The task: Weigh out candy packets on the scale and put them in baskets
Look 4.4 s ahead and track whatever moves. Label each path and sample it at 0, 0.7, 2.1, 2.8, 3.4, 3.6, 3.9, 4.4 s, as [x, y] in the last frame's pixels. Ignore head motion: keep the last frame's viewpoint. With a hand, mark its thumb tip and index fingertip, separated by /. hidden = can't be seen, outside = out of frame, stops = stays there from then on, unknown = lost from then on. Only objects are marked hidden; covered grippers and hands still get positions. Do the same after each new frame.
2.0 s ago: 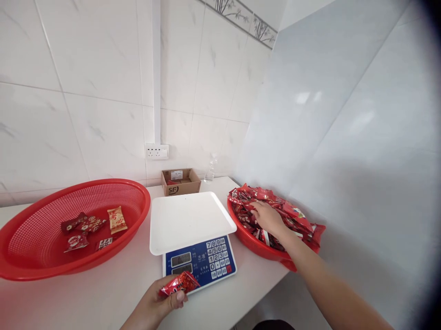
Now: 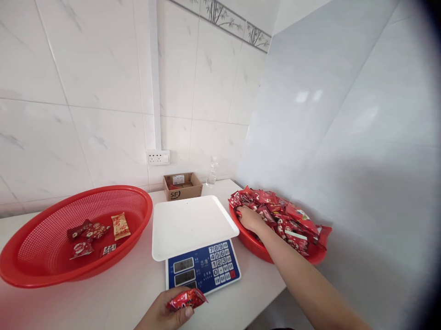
red candy packet with bold black-and-white lettering: [187, 299] [188, 299] [190, 299] [177, 234] [183, 225] stops
small orange-red candy packet: hidden hidden [216, 214] [229, 210] [228, 212] [236, 205] hidden hidden
left hand: [194, 304]/[201, 300] [193, 305]/[201, 300] [194, 308]/[203, 301] [181, 233]/[183, 242] [179, 223]/[178, 216] [177, 228]/[178, 222] [170, 224]/[170, 218] [145, 213]/[150, 208]
right hand: [240, 214]/[237, 214] [238, 200]/[235, 196] [210, 212]/[212, 221] [223, 209]/[221, 214] [224, 211]/[221, 210] [236, 206]/[232, 201] [244, 206]/[242, 198] [243, 211]/[241, 214]

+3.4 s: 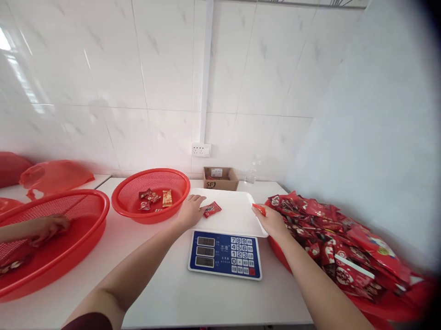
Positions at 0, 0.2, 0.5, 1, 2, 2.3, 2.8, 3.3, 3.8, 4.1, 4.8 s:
small orange-red candy packet: [259, 210] [270, 205] hidden hidden hidden hidden hidden hidden hidden hidden hidden
square dark red candy packet: hidden hidden hidden hidden [296, 201] [270, 193] [223, 203] stops
large red snack packet with golden picture: hidden hidden hidden hidden hidden hidden hidden [262, 196] [209, 207] [207, 211] [203, 213]
left hand: [207, 205]/[208, 200] [204, 207]/[206, 204] [197, 201]/[199, 197] [179, 185]/[184, 184] [177, 184]/[183, 184] [179, 185]/[185, 185] [178, 185]/[183, 184] [181, 188]/[187, 187] [180, 187]/[185, 187] [181, 188]/[186, 188] [184, 190]/[189, 189]
right hand: [254, 207]/[252, 207] [269, 206]/[266, 200] [280, 209]/[281, 201] [278, 214]/[275, 217] [300, 206]/[309, 199] [266, 196]/[276, 187] [290, 214]/[286, 215] [280, 199]/[278, 203] [228, 210]/[228, 206] [214, 208]/[221, 198] [201, 217]/[207, 202]

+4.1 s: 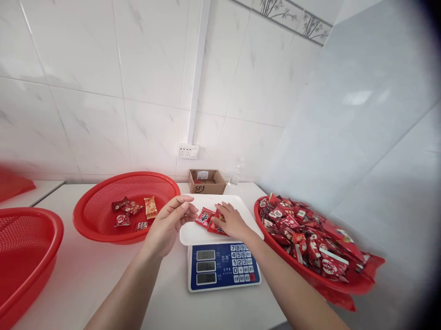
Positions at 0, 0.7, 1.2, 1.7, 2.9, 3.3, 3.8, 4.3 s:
large red snack packet with golden picture: [216, 225] [218, 231] [225, 228] [226, 228] hidden hidden hidden hidden
left hand: [189, 203]/[192, 200] [192, 204]/[195, 201] [187, 202]/[190, 200] [195, 205]/[196, 204] [198, 207]/[199, 204] [198, 208]/[200, 206] [198, 207]/[199, 206] [192, 206]/[195, 205]
right hand: [211, 217]/[215, 204] [200, 229]/[201, 209] [264, 216]/[260, 209] [222, 247]/[216, 223] [321, 228]/[315, 217] [310, 229]/[299, 216] [292, 210]/[286, 201] [233, 215]/[228, 207]

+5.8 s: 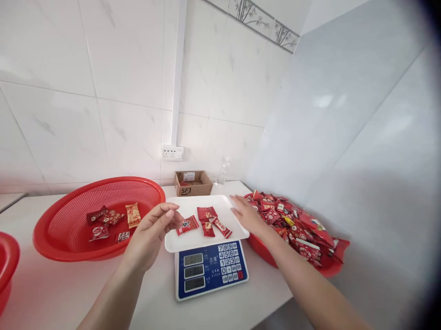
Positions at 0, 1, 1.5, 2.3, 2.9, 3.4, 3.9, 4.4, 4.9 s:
red candy packet with long white label: hidden hidden hidden [276, 209] [204, 244] [254, 126] [201, 230] [198, 237] [198, 237]
right hand: [233, 209]/[230, 197] [279, 202]/[275, 198] [274, 221]/[276, 221] [279, 211]/[278, 216] [199, 222]/[204, 226] [251, 132]/[245, 137] [207, 214]/[207, 217] [198, 235]/[196, 219] [192, 231]/[192, 223]

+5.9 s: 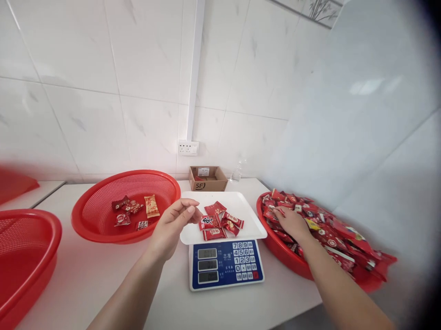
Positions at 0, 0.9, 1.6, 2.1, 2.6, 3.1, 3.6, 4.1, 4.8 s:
dark red candy packet with round white logo: hidden hidden hidden hidden hidden hidden [251, 196] [236, 275] [258, 236]
left hand: [194, 206]/[197, 206] [196, 206]/[199, 206] [198, 207]/[200, 207] [198, 207]/[200, 207] [198, 207]/[201, 207] [196, 207]/[199, 207] [205, 212]/[208, 211] [241, 293]/[220, 287] [225, 265]/[213, 265]
right hand: [276, 209]/[274, 210] [290, 218]/[283, 214] [290, 204]/[294, 196] [300, 210]/[299, 202] [288, 208]/[286, 206] [269, 198]/[261, 195] [256, 191]/[254, 194] [230, 277]/[233, 288] [251, 234]/[249, 244]

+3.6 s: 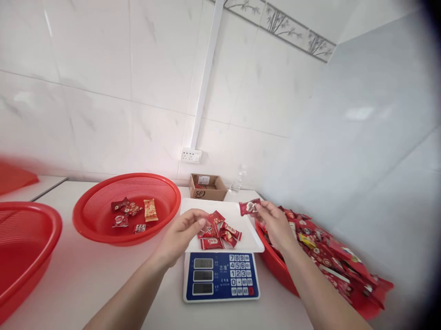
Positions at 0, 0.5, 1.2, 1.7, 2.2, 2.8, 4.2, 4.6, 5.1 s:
red candy packet with bold black-and-white lettering: [206, 229] [206, 229] [206, 229] [206, 229] hidden hidden [208, 224] [214, 213] hidden
dark red candy packet with round white logo: [250, 207] [233, 285] [255, 248] [244, 225] [236, 227] [237, 225] [231, 223] stops
left hand: [207, 219]/[209, 218] [237, 303]/[216, 296] [222, 275]/[210, 274] [211, 249]/[214, 239] [228, 249]/[222, 222] [243, 238]/[237, 219] [210, 225]/[209, 217] [219, 220]/[217, 213] [244, 246]/[245, 210]
right hand: [255, 202]/[253, 205] [227, 286]/[229, 299] [249, 245]/[246, 255] [244, 220]/[243, 224] [243, 227]/[238, 225] [243, 226]/[238, 224] [249, 224]/[244, 225] [246, 223]/[242, 221] [248, 221]/[244, 220]

